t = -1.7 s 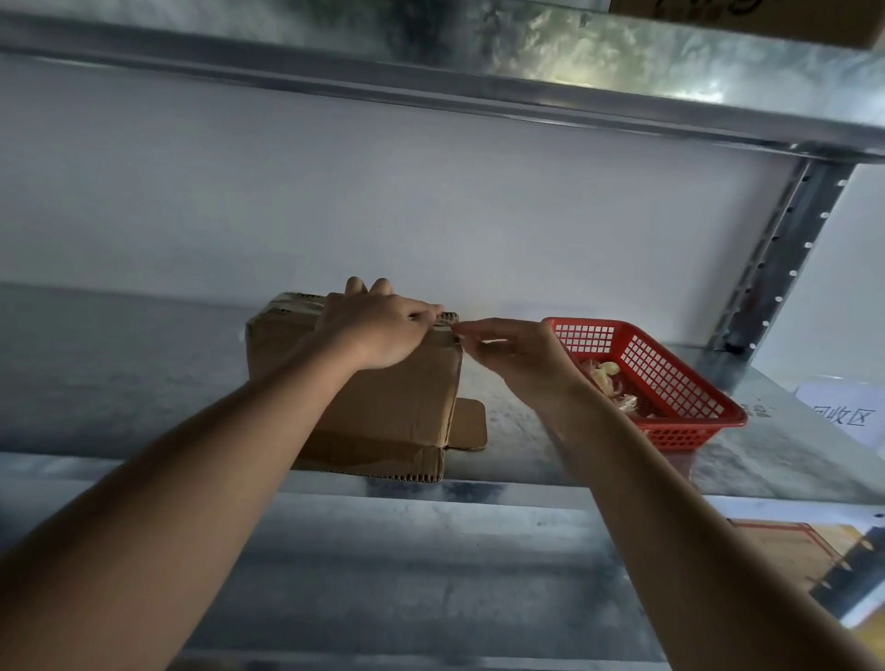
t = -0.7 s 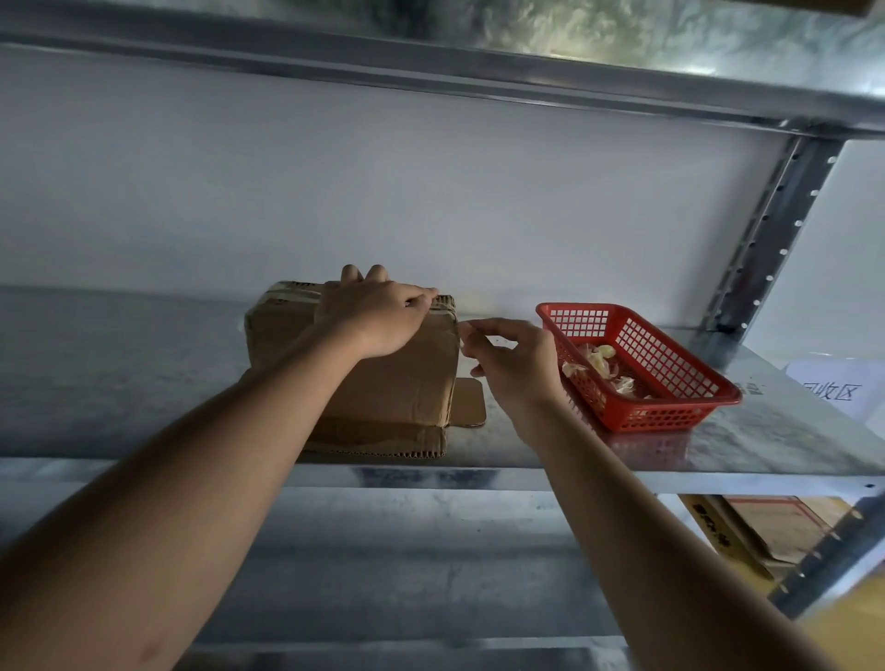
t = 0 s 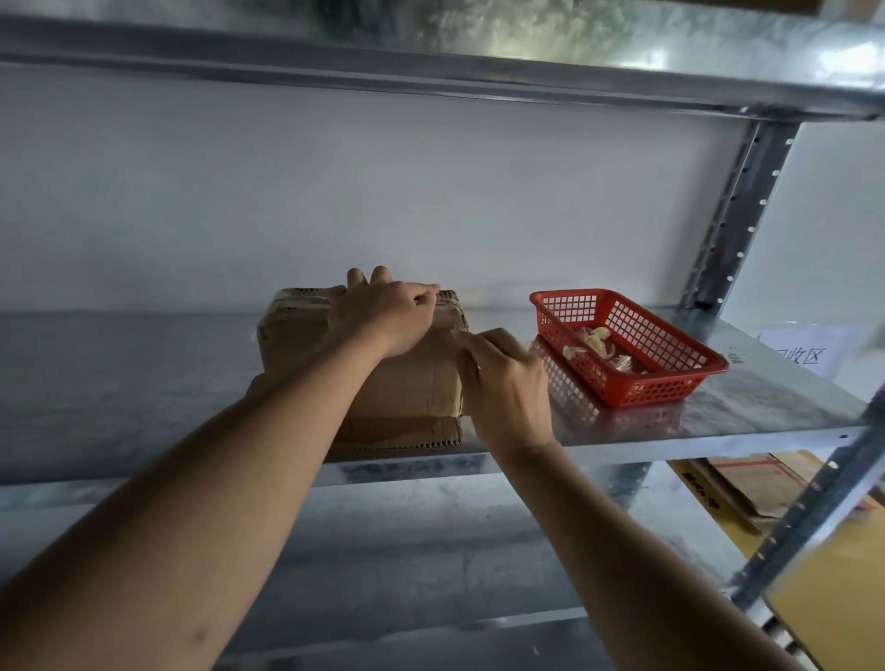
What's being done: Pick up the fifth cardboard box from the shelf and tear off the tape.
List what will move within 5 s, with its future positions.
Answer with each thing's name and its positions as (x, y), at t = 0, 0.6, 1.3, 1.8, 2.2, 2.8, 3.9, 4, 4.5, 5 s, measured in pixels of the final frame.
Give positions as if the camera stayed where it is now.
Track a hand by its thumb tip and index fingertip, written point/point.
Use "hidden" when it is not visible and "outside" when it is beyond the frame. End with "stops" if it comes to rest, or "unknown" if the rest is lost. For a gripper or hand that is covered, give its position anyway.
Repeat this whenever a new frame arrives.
small brown cardboard box: (380, 371) (383, 368) (379, 368) (392, 365) (447, 362) (472, 359) (426, 377) (418, 380) (404, 379) (403, 382)
short strip of clear tape: (455, 336) (461, 329) (449, 340) (493, 313) (567, 309) (590, 330) hidden hidden hidden hidden
scrap of clear tape: hidden hidden hidden hidden hidden hidden hidden hidden (413, 344) (432, 357)
left hand: (425, 287)/(434, 282) (430, 284)/(433, 282) (430, 287)/(431, 284) (451, 288)/(448, 292) (508, 285)/(503, 290) (531, 284)/(521, 286) (432, 301)/(423, 300) (425, 302)/(408, 301) (413, 301)/(427, 293) (435, 321)/(432, 297)
right hand: (469, 346)/(461, 332) (469, 338)/(476, 329) (459, 342)/(458, 350) (496, 318)/(505, 316) (559, 300)/(565, 285) (597, 329)/(597, 331) (469, 298)/(453, 293) (453, 293)/(435, 302) (441, 334)/(437, 315) (462, 366)/(456, 351)

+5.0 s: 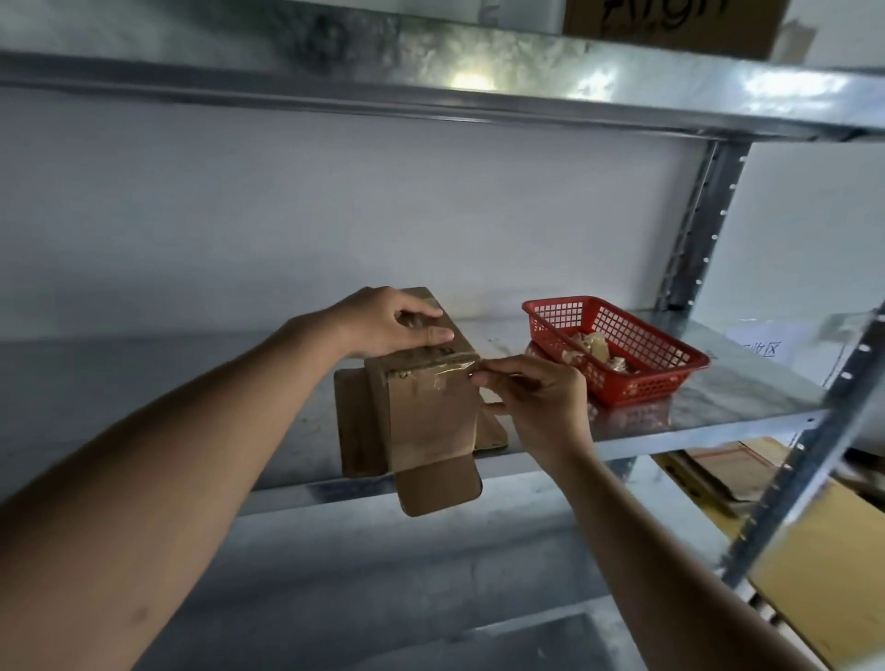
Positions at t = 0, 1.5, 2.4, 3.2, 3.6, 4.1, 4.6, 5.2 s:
small brown cardboard box: (420, 393) (422, 386) (416, 388) (416, 392) (410, 391) (411, 383) (404, 385) (389, 385)
scrap of clear tape: (455, 367) (485, 348) (477, 337) (457, 356) (452, 358) (451, 361) (459, 349) (449, 347)
left hand: (452, 332)/(441, 310) (471, 319)/(430, 327) (473, 331)/(433, 341) (471, 336)/(436, 319) (467, 340)/(440, 306) (466, 341)/(438, 307) (462, 329)/(423, 301) (448, 323)/(444, 309)
right hand: (480, 374)/(478, 360) (496, 348)/(494, 347) (495, 335)/(482, 329) (486, 351)/(471, 346) (481, 357)/(466, 354) (470, 384)/(454, 388) (469, 360)/(466, 353) (468, 343)/(459, 337)

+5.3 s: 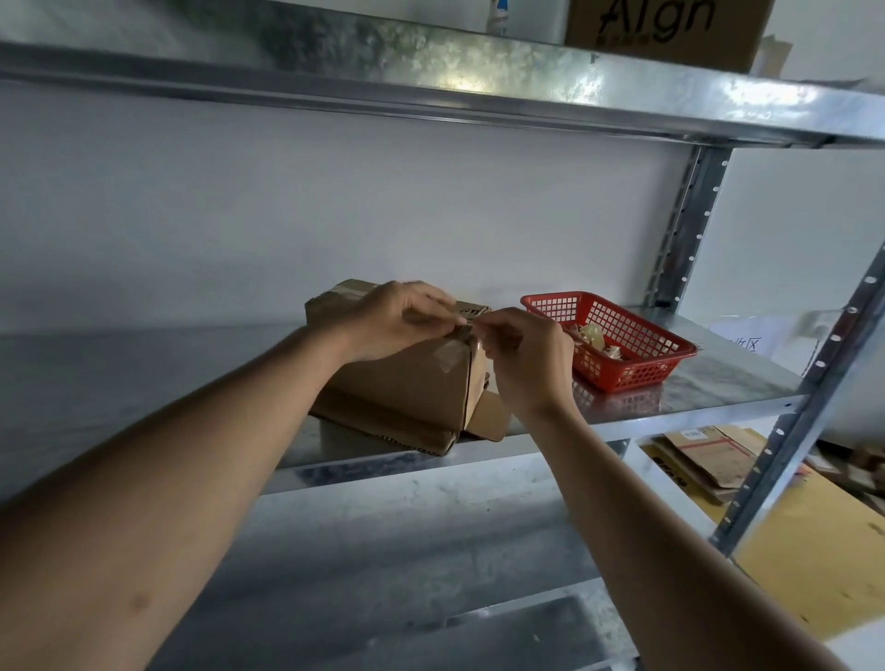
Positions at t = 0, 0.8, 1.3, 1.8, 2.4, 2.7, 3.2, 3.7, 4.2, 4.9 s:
small brown cardboard box: (401, 371) (404, 368) (402, 365) (403, 365) (442, 361) (479, 352) (511, 350) (514, 352) (521, 351) (512, 354)
scrap of clear tape: (465, 327) (486, 322) (472, 314) (466, 314) (516, 307) (573, 300) (588, 326) (594, 332) hidden hidden
left hand: (453, 327)/(466, 322) (448, 322)/(469, 313) (446, 325)/(471, 316) (449, 319)/(468, 311) (487, 318)/(507, 310) (534, 305)/(538, 294) (555, 302)/(556, 302) (556, 304)/(554, 303) (583, 308)/(555, 302) (533, 328)/(536, 304)
right hand: (486, 328)/(477, 323) (523, 303)/(522, 298) (478, 301)/(477, 301) (479, 306)/(471, 307) (512, 302)/(523, 297) (574, 293)/(578, 291) (602, 326)/(596, 332) (592, 337)/(595, 322) (582, 314)/(574, 291) (555, 330)/(557, 310)

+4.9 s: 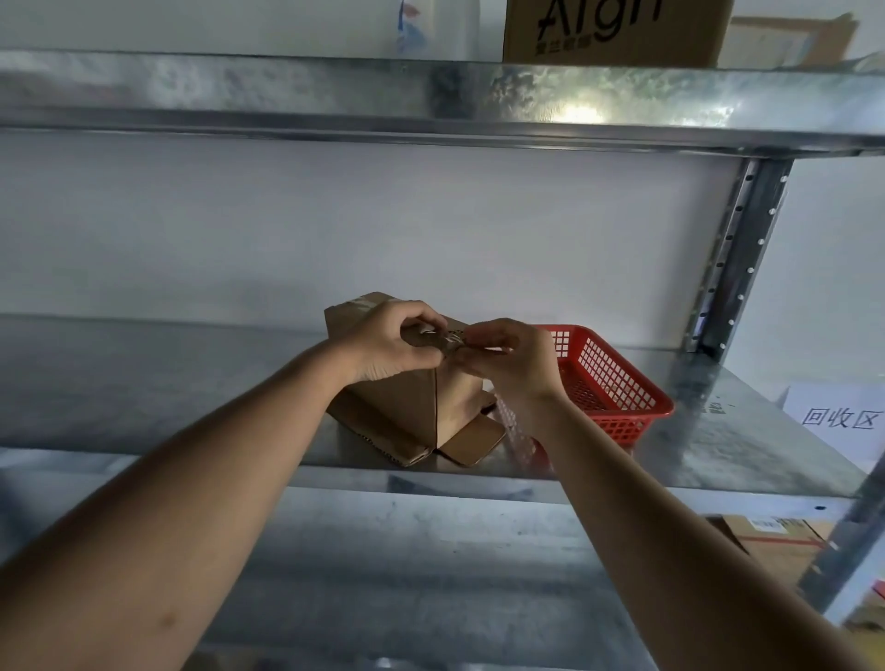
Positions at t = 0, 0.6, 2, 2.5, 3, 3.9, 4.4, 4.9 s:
small brown cardboard box: (409, 382) (408, 385) (398, 382) (353, 374) (341, 377) stops
long strip of clear tape: (451, 339) (454, 344) (424, 321) (365, 310) (379, 313) (343, 318) (351, 324) (346, 318)
left hand: (437, 357)/(448, 331) (452, 356)/(453, 332) (432, 350)/(407, 297) (367, 349)/(363, 321) (332, 361)/(347, 347) (313, 356)/(340, 324) (312, 353)/(340, 327) (301, 353)/(330, 316)
right hand: (462, 362)/(466, 340) (455, 348)/(463, 355) (447, 326)/(441, 321) (377, 315)/(393, 320) (409, 308)/(397, 301) (346, 328)/(355, 312) (365, 318)/(344, 297) (360, 309)/(353, 318)

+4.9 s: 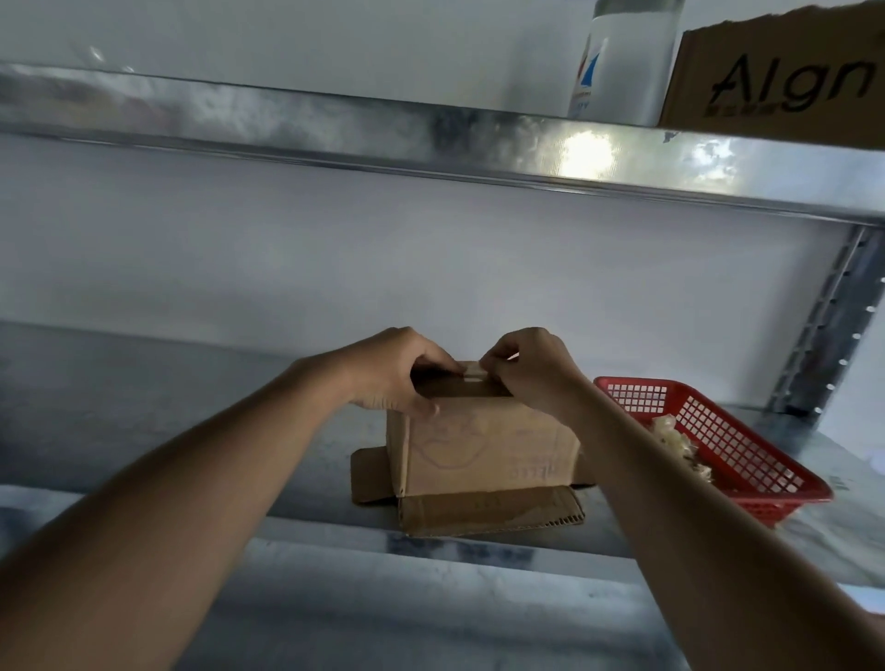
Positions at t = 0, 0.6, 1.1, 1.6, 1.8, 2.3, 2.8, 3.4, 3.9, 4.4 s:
long strip of clear tape: (476, 371) (476, 371) (468, 370) (514, 369) (495, 377) (489, 368) (513, 376) (522, 373) (543, 378) (548, 377)
left hand: (441, 410)/(463, 369) (463, 401)/(456, 385) (463, 401)/(459, 390) (456, 389)/(447, 382) (481, 375)/(474, 374) (479, 380)/(487, 370) (483, 380)/(483, 387) (494, 376)/(501, 373) (528, 382)/(526, 375) (521, 378)/(523, 367)
right hand: (491, 361)/(484, 372) (491, 361)/(484, 343) (463, 370)/(470, 372) (536, 351)/(520, 351) (512, 378)/(491, 376) (497, 372)/(490, 362) (538, 371)/(517, 365) (537, 360)/(544, 367) (564, 371)/(541, 365) (556, 368)/(569, 378)

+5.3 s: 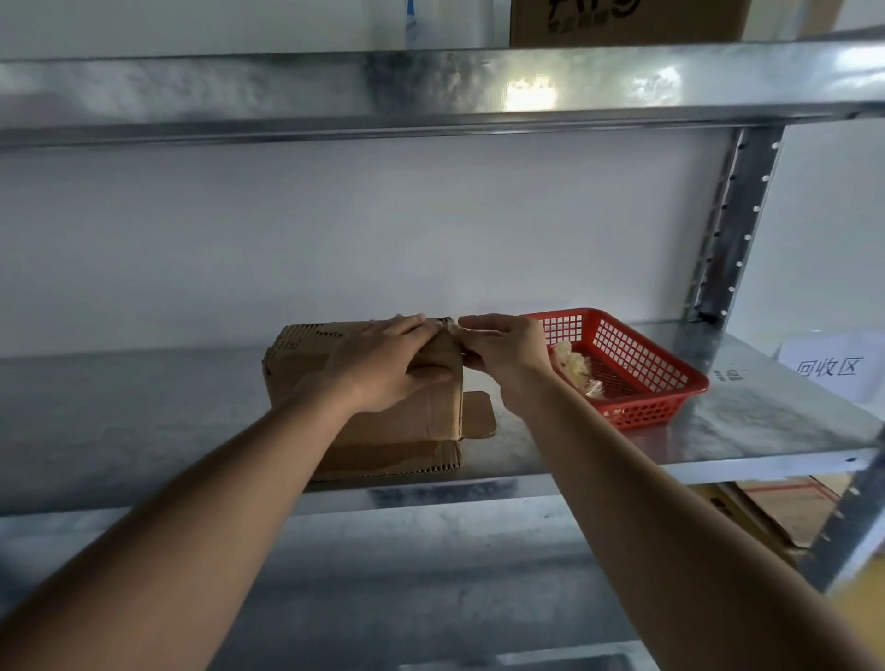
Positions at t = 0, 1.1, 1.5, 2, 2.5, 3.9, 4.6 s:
small brown cardboard box: (373, 396) (385, 405) (384, 407) (383, 405) (429, 395) (406, 402) (320, 419)
long strip of clear tape: (454, 329) (470, 360) (468, 362) (477, 365) (548, 336) hidden hidden
left hand: (450, 371)/(441, 320) (454, 381)/(449, 326) (457, 381)/(451, 327) (456, 374)/(450, 324) (506, 359)/(488, 323) (409, 381)/(350, 341) (265, 412)/(217, 388)
right hand: (451, 328)/(460, 326) (488, 372)/(478, 341) (468, 360)/(471, 358) (477, 373)/(480, 358) (562, 338)/(555, 340) (477, 314)/(469, 315) (394, 350)/(398, 292)

